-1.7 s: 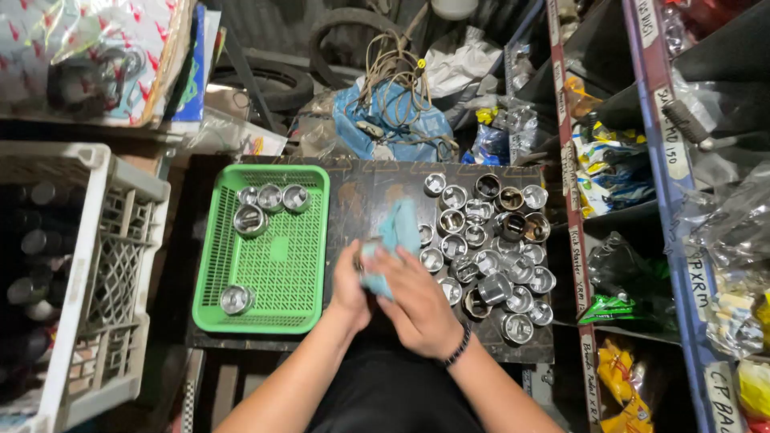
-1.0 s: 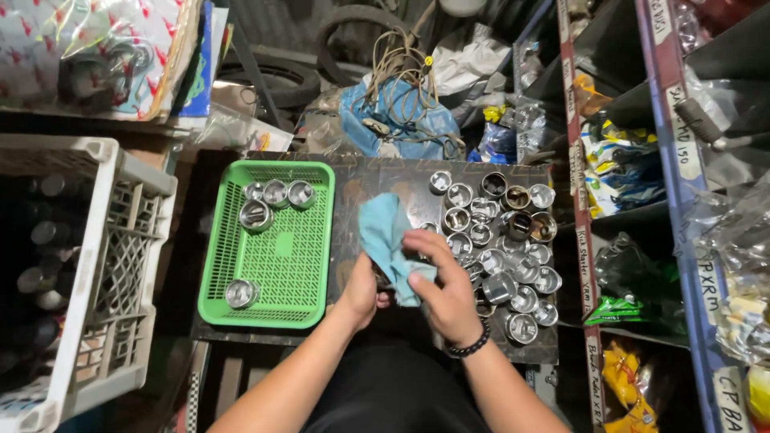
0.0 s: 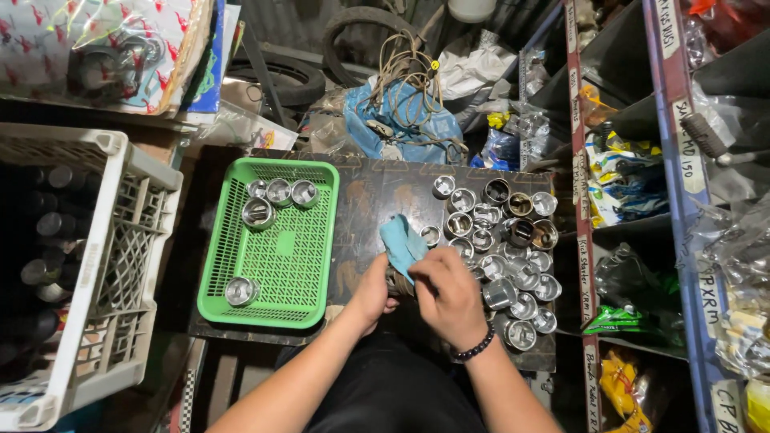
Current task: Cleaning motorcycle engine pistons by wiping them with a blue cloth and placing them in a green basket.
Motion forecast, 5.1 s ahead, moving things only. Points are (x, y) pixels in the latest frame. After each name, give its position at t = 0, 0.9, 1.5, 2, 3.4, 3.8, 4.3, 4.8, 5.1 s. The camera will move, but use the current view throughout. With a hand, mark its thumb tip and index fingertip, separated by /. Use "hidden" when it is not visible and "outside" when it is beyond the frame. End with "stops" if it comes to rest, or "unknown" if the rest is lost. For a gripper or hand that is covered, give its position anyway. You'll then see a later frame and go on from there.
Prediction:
silver metal piston: (396, 281) (398, 278) hidden hidden hidden hidden hidden (406, 280) (424, 296)
light blue cloth: (402, 244) (408, 241) (405, 263) (390, 263) (400, 280) (401, 277) (411, 275) (425, 259) (430, 252)
left hand: (395, 254)/(407, 269) (386, 249)/(409, 262) (402, 248)/(410, 263) (408, 255)/(416, 274) (404, 279)/(415, 303) (403, 274)/(413, 295) (419, 286)/(418, 296) (400, 243)/(407, 281) (423, 266)/(435, 269)
right hand: (416, 274)/(410, 268) (417, 274)/(417, 258) (418, 259)/(417, 217) (395, 281)/(400, 218) (431, 243)/(419, 278) (438, 246)/(406, 267) (453, 239)/(413, 263) (456, 227)/(419, 235) (456, 222)/(435, 262)

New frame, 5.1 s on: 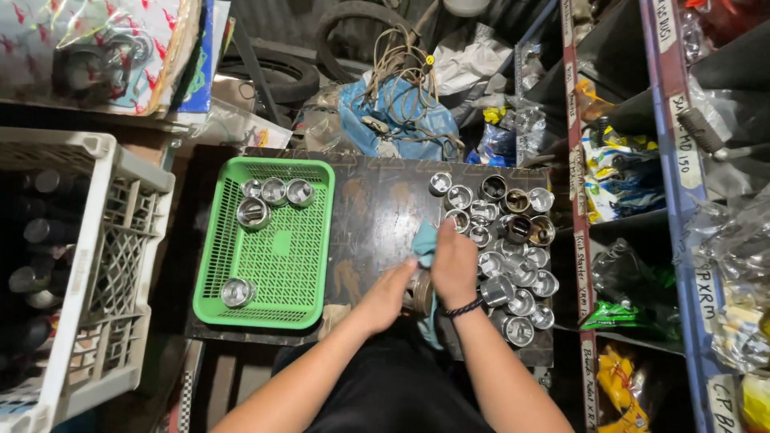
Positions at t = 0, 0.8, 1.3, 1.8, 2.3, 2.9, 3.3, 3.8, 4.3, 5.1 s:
silver metal piston: (420, 292) (414, 268) (411, 253) (405, 258) (395, 266) (398, 276) (396, 281) (402, 276) (413, 265) (422, 284)
light blue cloth: (425, 249) (387, 285) (414, 276) (417, 243) (407, 272) (412, 303) (408, 303) (413, 300) (435, 287) (439, 288)
left hand: (419, 263)/(431, 265) (386, 235)/(391, 269) (402, 261)/(405, 246) (422, 283)/(402, 236) (411, 290)/(398, 245) (414, 302)/(406, 259) (412, 305)/(407, 260) (413, 303)/(410, 258) (419, 291)/(406, 244) (429, 302)/(421, 263)
right hand: (451, 218)/(430, 258) (398, 273)/(392, 249) (431, 259)/(438, 238) (424, 274)/(422, 266) (401, 274)/(401, 254) (406, 283)/(403, 268) (405, 285)/(404, 270) (404, 287)/(414, 284) (456, 262)/(447, 262) (415, 316)/(427, 278)

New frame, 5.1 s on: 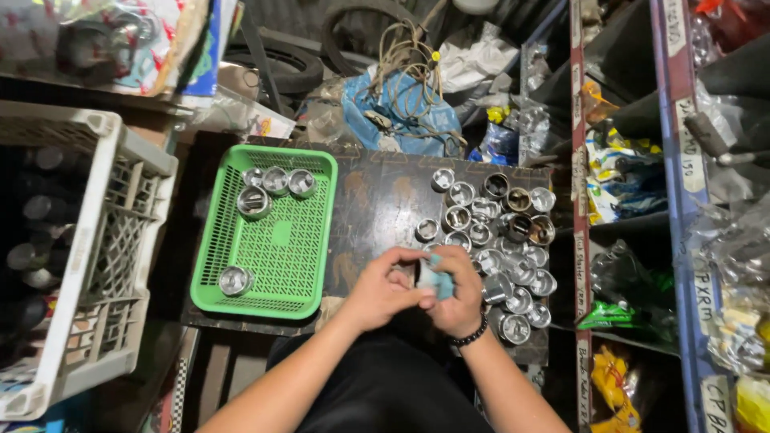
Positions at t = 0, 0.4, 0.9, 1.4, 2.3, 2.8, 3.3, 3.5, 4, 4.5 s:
silver metal piston: (426, 275) (422, 283) (424, 284) (428, 280) (423, 277) (423, 270) (401, 263) (409, 265) (407, 262) (402, 249)
light blue cloth: (443, 280) (439, 283) (443, 289) (448, 280) (438, 287) (439, 288) (415, 273) (414, 310) (420, 263) (413, 237)
left hand: (432, 294)/(424, 255) (426, 295)/(425, 258) (421, 300)/(424, 258) (423, 296)/(426, 252) (421, 280)/(420, 248) (417, 273)/(419, 249) (389, 250)/(408, 245) (393, 253)/(408, 257) (396, 243)/(405, 258) (403, 245)/(405, 255)
right hand: (419, 307)/(431, 270) (415, 319)/(420, 262) (407, 323)/(429, 269) (415, 324)/(450, 265) (402, 304)/(421, 265) (411, 292)/(426, 247) (407, 288)/(412, 246) (428, 272)/(422, 235) (423, 276)/(419, 234) (417, 261)/(408, 227)

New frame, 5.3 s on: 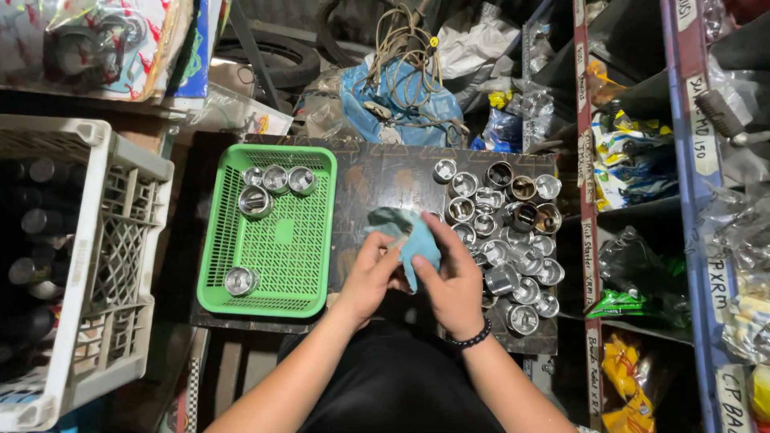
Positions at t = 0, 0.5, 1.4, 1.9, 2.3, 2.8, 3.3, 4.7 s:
silver metal piston: (397, 249) hidden hidden (407, 247) (404, 244) (409, 242) (414, 241) hidden
light blue cloth: (411, 238) (419, 246) (415, 245) (416, 241) (416, 239) (410, 242) (426, 261) (408, 261)
left hand: (403, 247)/(400, 250) (412, 241)/(411, 249) (410, 248)/(408, 253) (412, 251)/(409, 252) (412, 247)/(407, 247) (402, 243)/(402, 249) (397, 234)/(404, 244) (409, 251)/(409, 271)
right hand: (411, 259)/(425, 220) (426, 250)/(428, 228) (418, 251)/(424, 230) (426, 236)/(429, 238) (426, 231)/(429, 231) (405, 248)/(417, 229) (470, 227)/(428, 223) (426, 238)/(411, 245)

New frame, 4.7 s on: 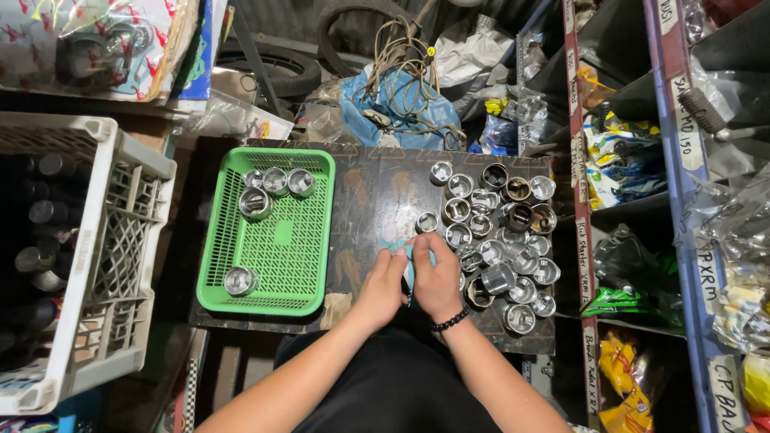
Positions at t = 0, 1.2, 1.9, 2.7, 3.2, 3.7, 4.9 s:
silver metal piston: hidden (405, 262) (415, 267) (419, 276) (415, 274) (393, 245) (397, 244)
light blue cloth: (403, 261) (410, 284) (420, 292) (418, 249) (403, 245) (400, 269) (407, 244)
left hand: (405, 251)/(404, 271) (393, 241)/(399, 254) (402, 249)/(409, 248) (407, 256)/(413, 256) (401, 254)/(410, 256) (385, 236)/(384, 232) (411, 260)/(396, 227)
right hand: (420, 237)/(406, 245) (430, 240)/(409, 242) (434, 222)/(415, 241) (431, 223)/(427, 255) (434, 220)/(417, 249) (421, 240)/(400, 224) (440, 231)/(395, 220)

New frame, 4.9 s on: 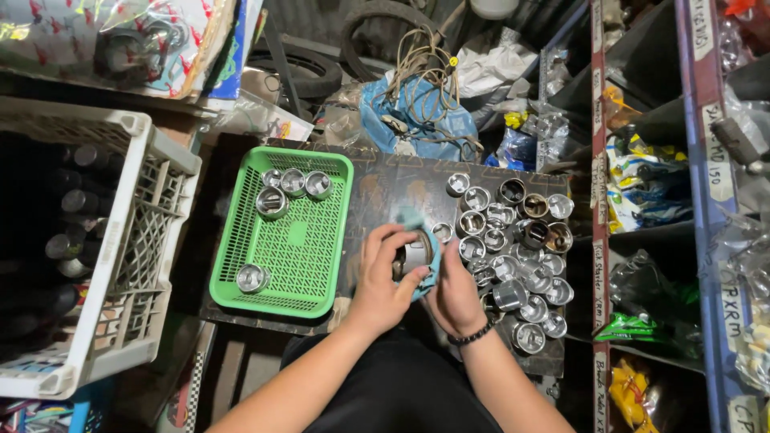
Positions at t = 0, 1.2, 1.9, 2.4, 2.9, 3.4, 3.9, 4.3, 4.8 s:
silver metal piston: (415, 253) (416, 246) (423, 252) (418, 237) (409, 235) (413, 250) (422, 262) (419, 265) (421, 252)
light blue cloth: (425, 253) (417, 232) (419, 233) (432, 254) (426, 240) (423, 226) (435, 261) (429, 243) (435, 268)
left hand: (429, 270)/(416, 236) (422, 272)/(409, 223) (427, 276)/(420, 229) (427, 261)/(409, 218) (420, 252)/(395, 214) (424, 274)/(411, 228) (436, 286)/(418, 241) (433, 287)/(421, 242) (431, 277)/(415, 232)
right hand: (458, 242)/(413, 228) (444, 250)/(433, 226) (449, 255)/(443, 235) (433, 261)/(438, 234) (429, 262)/(430, 231) (444, 238)/(431, 218) (449, 243)/(439, 231) (443, 242)/(434, 234) (446, 256)/(440, 228)

